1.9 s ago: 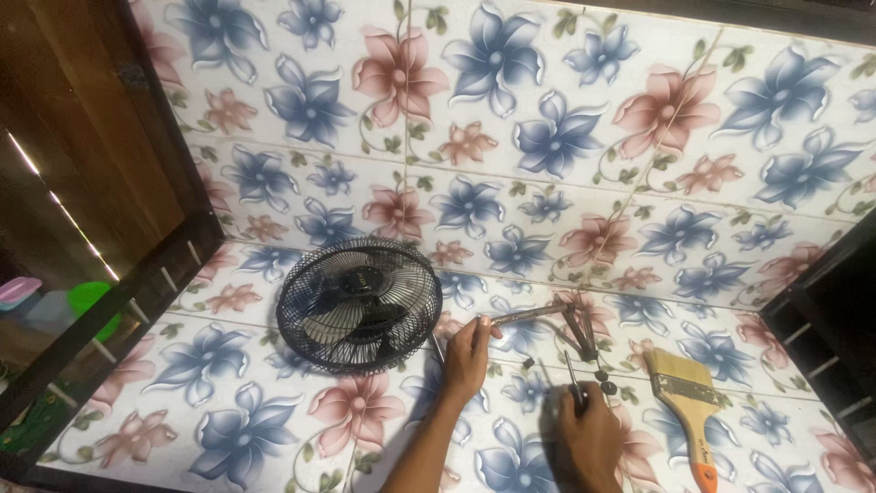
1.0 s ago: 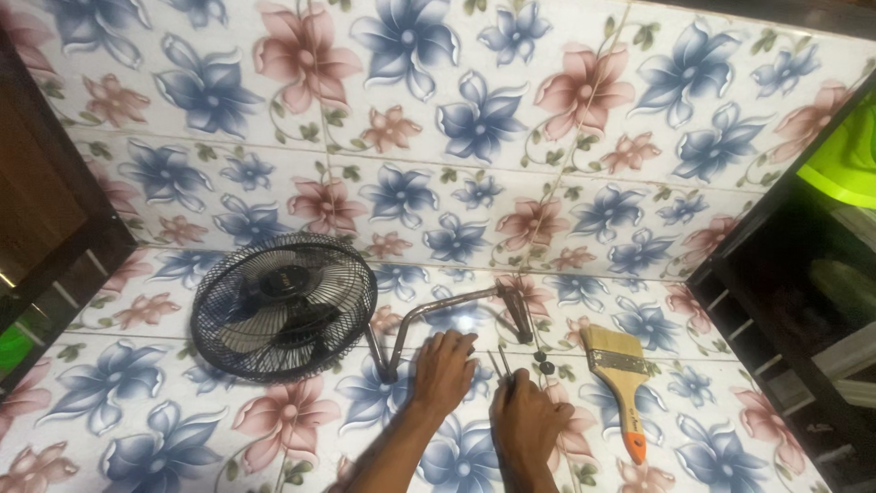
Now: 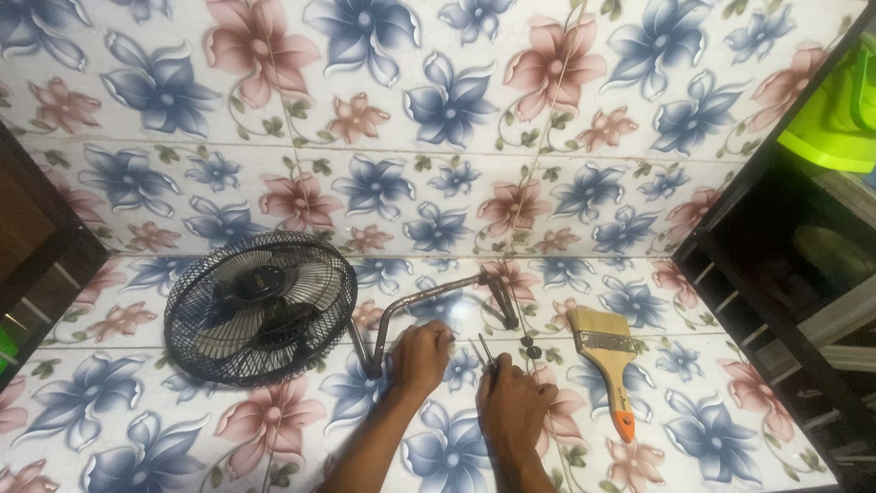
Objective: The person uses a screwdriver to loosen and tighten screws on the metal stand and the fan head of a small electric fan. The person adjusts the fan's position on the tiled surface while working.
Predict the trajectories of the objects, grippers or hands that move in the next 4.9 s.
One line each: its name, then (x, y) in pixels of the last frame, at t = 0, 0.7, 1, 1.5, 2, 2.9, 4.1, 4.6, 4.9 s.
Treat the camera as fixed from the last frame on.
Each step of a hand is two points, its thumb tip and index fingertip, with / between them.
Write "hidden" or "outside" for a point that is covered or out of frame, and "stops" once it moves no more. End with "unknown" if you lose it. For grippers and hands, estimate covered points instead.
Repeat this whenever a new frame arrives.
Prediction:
left hand: (447, 334)/(447, 335) (461, 351)/(461, 350) (461, 352)/(464, 345) (466, 361)/(466, 349) (462, 354)/(464, 345) (457, 348)/(460, 347) (464, 344)/(460, 343) (464, 343)/(460, 342) (459, 344)/(461, 333)

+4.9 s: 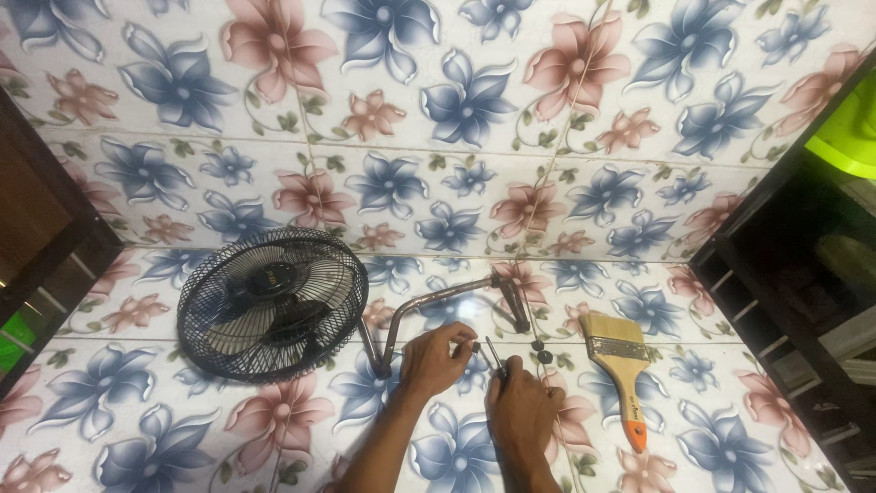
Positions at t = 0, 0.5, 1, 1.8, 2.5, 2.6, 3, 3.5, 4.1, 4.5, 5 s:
bent metal fan stand: (445, 292) (445, 292) (445, 292) (445, 292) (445, 292) (445, 292) (445, 292) (445, 292) (445, 292) (445, 292) (479, 295)
small black rubber cap: (475, 346) (475, 347) (476, 346) (482, 345) (484, 344) (484, 343) (486, 342) (510, 354) (538, 368) (560, 378) (560, 378)
left hand: (470, 344)/(473, 333) (476, 350)/(478, 344) (475, 349)/(474, 343) (475, 348)/(479, 341) (476, 349)/(480, 342) (477, 350)/(480, 342) (484, 356)/(482, 346) (482, 347)/(476, 346) (565, 367)/(565, 365) (521, 313)/(531, 287) (480, 306)/(461, 302)

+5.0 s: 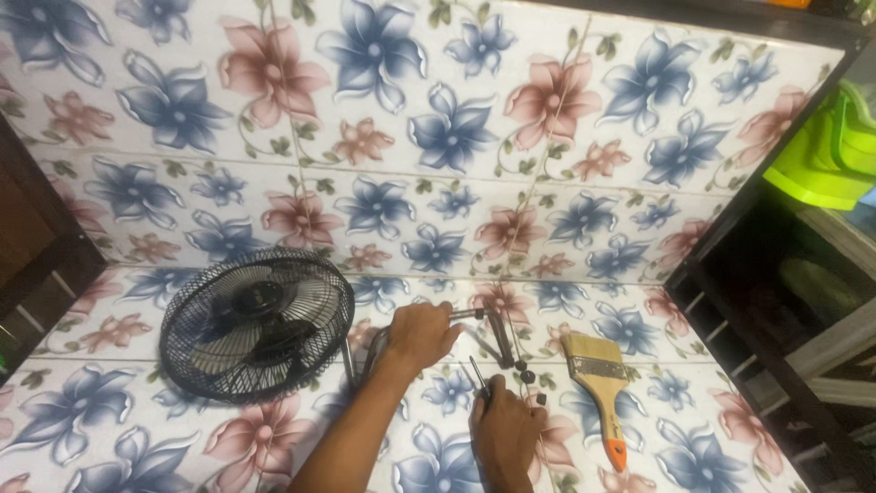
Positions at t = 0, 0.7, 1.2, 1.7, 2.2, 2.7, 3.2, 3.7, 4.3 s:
black-handled screwdriver: (483, 386) (518, 386) (503, 353) (502, 351) (492, 333) (491, 337) (491, 329) (502, 331) (509, 338)
right hand: (481, 397)/(493, 390) (506, 385)/(513, 379) (493, 349)/(499, 346) (494, 343)/(496, 347) (495, 344)/(494, 325) (488, 328)/(509, 316) (489, 324)/(509, 352) (491, 333)/(515, 342) (499, 336)/(508, 323)

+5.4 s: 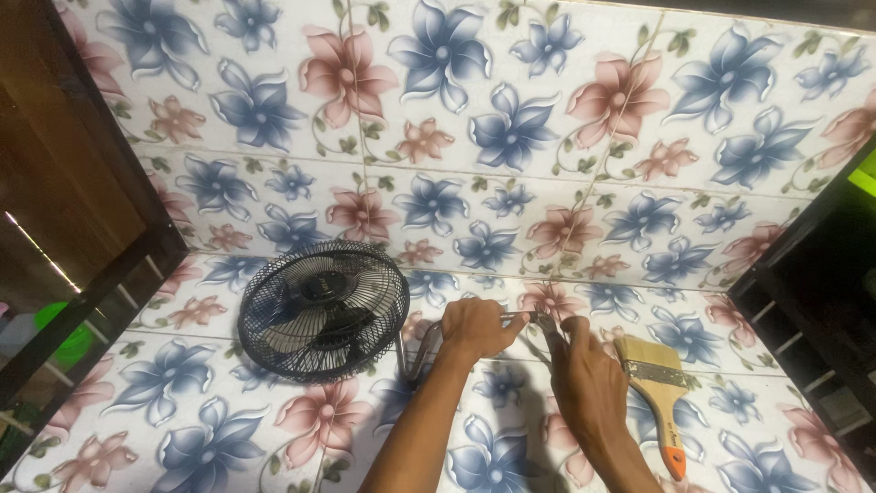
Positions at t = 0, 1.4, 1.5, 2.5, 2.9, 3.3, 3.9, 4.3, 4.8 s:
black-handled screwdriver: (560, 334) (562, 339) (562, 341) (564, 342) (565, 342) (565, 346) (557, 344) (559, 372) (517, 388)
left hand: (528, 319)/(490, 332) (529, 315)/(491, 327) (530, 314)/(492, 326) (530, 315)/(493, 327) (529, 318)/(492, 328) (531, 316)/(493, 327) (530, 317)/(492, 327) (530, 316)/(491, 330) (516, 334)/(507, 292)
right hand: (553, 337)/(569, 334) (564, 347)/(565, 339) (564, 348)/(565, 339) (562, 348)/(576, 329) (563, 355)/(582, 329) (555, 350)/(575, 315) (556, 350)/(560, 308) (557, 379)/(561, 361) (517, 405)/(521, 381)

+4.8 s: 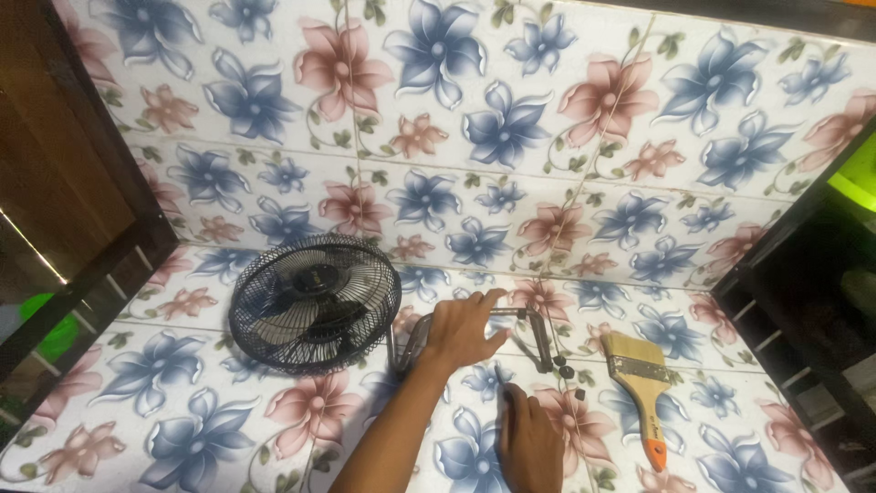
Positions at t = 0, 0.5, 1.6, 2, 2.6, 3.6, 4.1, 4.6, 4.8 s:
black-handled screwdriver: (505, 389) (504, 389) (504, 387) (504, 386) (504, 386) (557, 370) (551, 360) stops
bent metal fan stand: (498, 311) (454, 316) (455, 310) stops
left hand: (505, 335)/(498, 294) (526, 332)/(529, 308) (528, 325)/(520, 309) stops
right hand: (505, 406)/(510, 382) (500, 410)/(506, 384) (501, 411)/(507, 387) (501, 412)/(506, 387) (500, 411)/(506, 387) (550, 375)/(561, 363) (542, 359)/(552, 354) stops

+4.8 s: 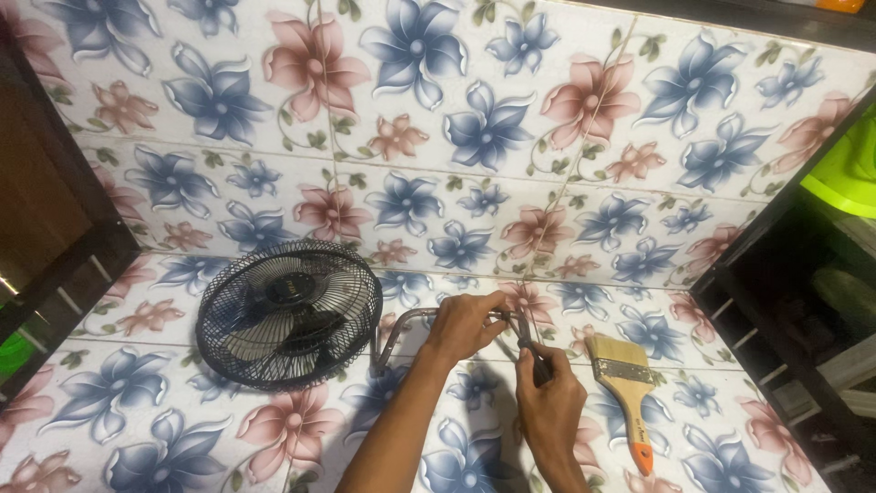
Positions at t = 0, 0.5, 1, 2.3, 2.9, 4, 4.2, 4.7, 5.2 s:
black-handled screwdriver: (531, 353) (522, 349) (530, 349) (526, 347) (531, 351) (520, 329) (515, 324) (518, 325) (517, 402)
right hand: (524, 353)/(531, 351) (513, 351)/(520, 338) (523, 349)/(526, 348) (518, 359)/(527, 348) (525, 352)/(530, 341) (522, 344)/(544, 327) (521, 342)/(526, 324) (527, 350)/(525, 338) (522, 414)/(528, 405)

